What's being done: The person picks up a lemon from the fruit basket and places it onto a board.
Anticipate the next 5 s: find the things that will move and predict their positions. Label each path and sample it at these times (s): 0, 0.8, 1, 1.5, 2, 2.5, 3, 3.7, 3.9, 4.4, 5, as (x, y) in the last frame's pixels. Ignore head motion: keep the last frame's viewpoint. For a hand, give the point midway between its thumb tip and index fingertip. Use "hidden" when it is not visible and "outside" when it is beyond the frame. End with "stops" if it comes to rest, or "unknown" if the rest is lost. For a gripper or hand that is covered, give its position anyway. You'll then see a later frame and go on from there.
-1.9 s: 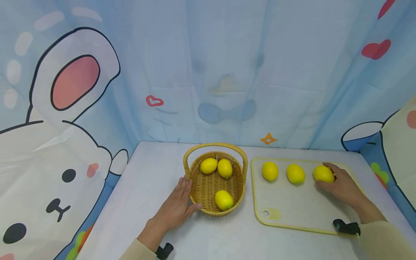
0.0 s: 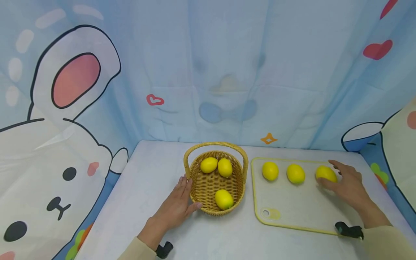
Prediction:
yellow lemon: (224, 199) (224, 199) (224, 199) (224, 199) (221, 199) (210, 198) (207, 184) (215, 182) (228, 184) (261, 186) (274, 194)
right hand: (332, 168) (272, 176) (258, 181) (228, 189) (226, 191) (218, 195) (215, 182) (224, 181) (237, 183) (269, 186) (281, 190)

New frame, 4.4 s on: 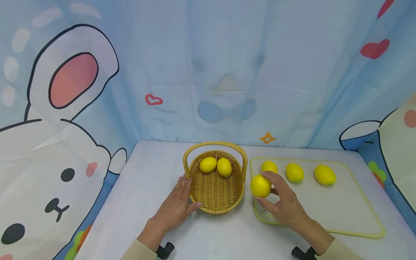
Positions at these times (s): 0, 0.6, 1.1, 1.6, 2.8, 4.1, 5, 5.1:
yellow lemon: (261, 186) (273, 193) stops
right hand: (269, 185) (280, 188) (279, 188) (278, 188) (277, 188) (233, 179) (224, 159) (224, 160)

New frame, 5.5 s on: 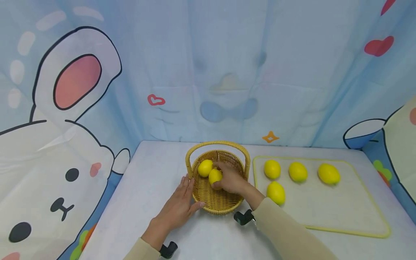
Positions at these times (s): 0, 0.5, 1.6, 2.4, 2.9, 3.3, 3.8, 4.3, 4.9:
yellow lemon: (215, 177) (204, 189) (205, 180) (213, 178) (222, 178) (236, 179) (263, 177) (295, 179) (300, 193)
right hand: (223, 173) (211, 184) (213, 179) (221, 176) (230, 176) (243, 178) (271, 175) (300, 176) (305, 188)

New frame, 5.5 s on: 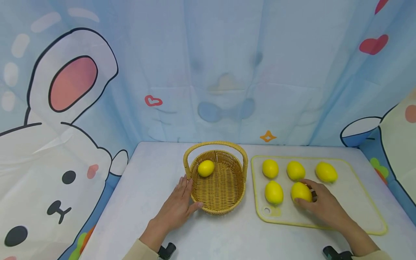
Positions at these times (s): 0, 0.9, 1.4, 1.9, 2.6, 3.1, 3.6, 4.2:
right hand: (305, 188) (304, 190) (308, 189) (304, 190) (304, 190) (301, 181) (268, 180) (220, 163)

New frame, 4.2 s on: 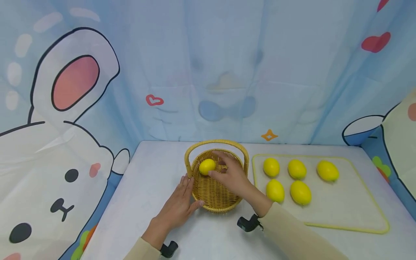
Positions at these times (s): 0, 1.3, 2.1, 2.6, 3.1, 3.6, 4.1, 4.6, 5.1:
yellow lemon: (207, 167) (202, 176) (203, 177) (210, 174) (221, 175) (237, 178) (270, 176) (297, 173) (327, 182)
right hand: (222, 161) (211, 173) (212, 175) (219, 173) (229, 174) (246, 177) (277, 175) (303, 173) (331, 179)

